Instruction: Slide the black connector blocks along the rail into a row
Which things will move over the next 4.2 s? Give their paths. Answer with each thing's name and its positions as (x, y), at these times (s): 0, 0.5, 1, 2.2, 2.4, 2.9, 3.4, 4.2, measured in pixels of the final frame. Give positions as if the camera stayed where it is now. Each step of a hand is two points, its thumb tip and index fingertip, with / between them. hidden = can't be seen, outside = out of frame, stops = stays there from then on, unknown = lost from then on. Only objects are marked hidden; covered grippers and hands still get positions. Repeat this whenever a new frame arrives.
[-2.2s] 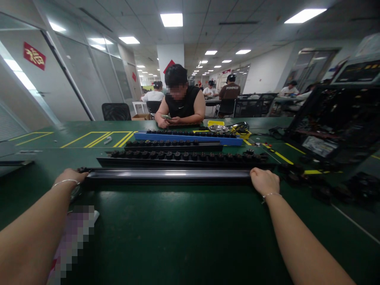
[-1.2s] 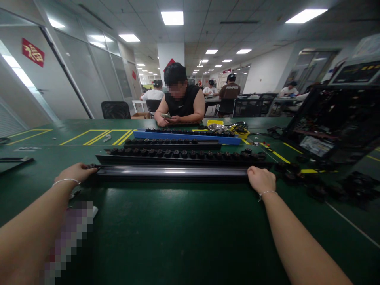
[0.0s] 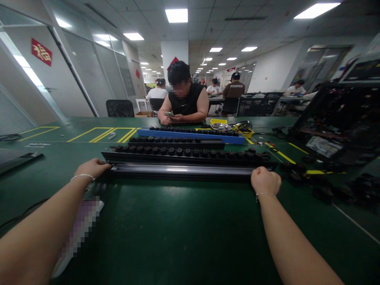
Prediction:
black connector block: (107, 163) (110, 163) (114, 163) (122, 163) (124, 163) (127, 163) (129, 163) (135, 163)
left hand: (111, 165)/(102, 167) (114, 164)/(106, 167) (118, 164)/(110, 167) (125, 165)/(117, 167) (128, 165)/(120, 167) (131, 165)/(123, 166) (134, 165)/(126, 167) (140, 165)/(133, 166)

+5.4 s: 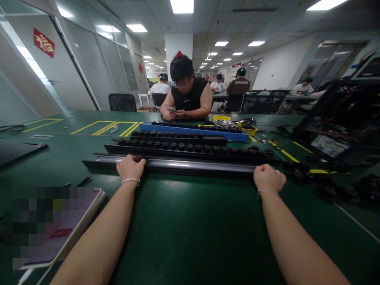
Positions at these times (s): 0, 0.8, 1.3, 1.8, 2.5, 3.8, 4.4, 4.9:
black connector block: (139, 158) (146, 158) (149, 158) (152, 158) (155, 158) (159, 159) (159, 159) (162, 159)
left hand: (143, 160)/(137, 159) (150, 158)/(145, 160) (154, 158)/(148, 160) (157, 158)/(151, 161) (159, 159)/(152, 161) (162, 159)/(156, 161) stops

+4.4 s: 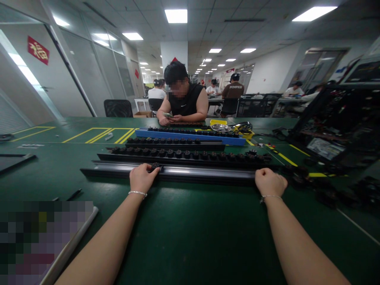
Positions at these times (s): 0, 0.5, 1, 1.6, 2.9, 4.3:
black connector block: (156, 167) (158, 168) (161, 168) (169, 168) (175, 168) (180, 169)
left hand: (158, 168)/(151, 170) (161, 168)/(154, 170) (163, 169)/(156, 170) (166, 171)/(165, 170) (170, 174)/(171, 171) (175, 179)/(177, 171)
right hand: (261, 172)/(258, 175) (261, 171)/(258, 174) (265, 172)/(262, 174) (264, 172)/(260, 175) (255, 171)/(252, 174) (244, 169)/(240, 171)

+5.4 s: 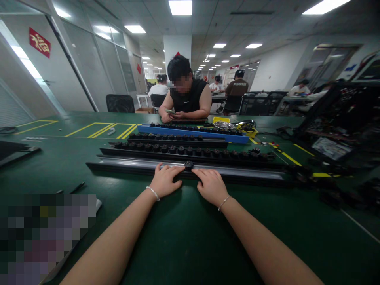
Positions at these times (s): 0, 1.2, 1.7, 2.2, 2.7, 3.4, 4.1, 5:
black connector block: (189, 165) (200, 167) (202, 166) (203, 168) (209, 168) (214, 168) (217, 168) (221, 169)
left hand: (180, 181)/(185, 169) (180, 174)/(183, 171) (180, 173)/(183, 171) (181, 173)/(183, 171) (181, 173)/(183, 171) (181, 173)/(183, 171) (180, 173)/(183, 171) (177, 170)/(176, 162)
right hand: (200, 182)/(193, 171) (203, 176)/(202, 173) (199, 169)/(205, 170) (201, 168)/(204, 168) (206, 168)/(210, 168) (212, 169)/(216, 168) (214, 169)/(217, 169) (218, 170)/(221, 169)

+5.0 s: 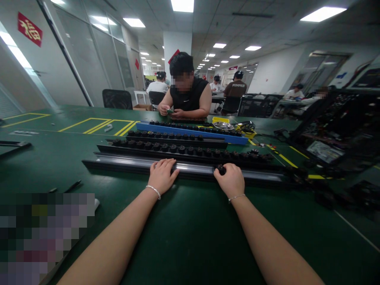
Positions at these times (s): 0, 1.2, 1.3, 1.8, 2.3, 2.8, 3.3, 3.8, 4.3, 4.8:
black connector block: (221, 169) (230, 169) (232, 169) (232, 170) (236, 170) (243, 171) (243, 171) (248, 171) (252, 172) (259, 172)
left hand: (178, 169)/(177, 161) (177, 169)/(177, 163) (177, 169)/(176, 163) (177, 169)/(177, 165) (177, 169)/(177, 168) (178, 169)/(175, 173) stops
right hand: (219, 170)/(221, 170) (228, 170)/(231, 169) (228, 171)/(232, 169) (229, 171)/(231, 170) (233, 171)/(237, 170) (238, 171)/(241, 171) (239, 171)/(243, 170) (243, 172)/(247, 171) (246, 172)/(251, 172) (253, 172)/(259, 172)

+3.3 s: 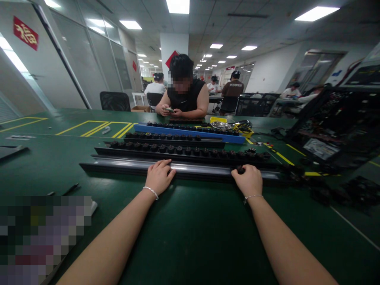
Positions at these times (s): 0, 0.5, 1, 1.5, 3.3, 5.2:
black connector block: (240, 169) (245, 169) (249, 170) (255, 171) (286, 174) (297, 178)
left hand: (175, 170)/(172, 174) (175, 170)/(172, 174) (175, 170)/(172, 175) (175, 170)/(172, 174) (176, 173)/(171, 173) (171, 177)/(170, 175)
right hand: (236, 170)/(240, 169) (239, 170)/(244, 169) (243, 170)/(248, 170) (250, 171)/(256, 170) (279, 174)/(286, 173) (289, 177)/(297, 175)

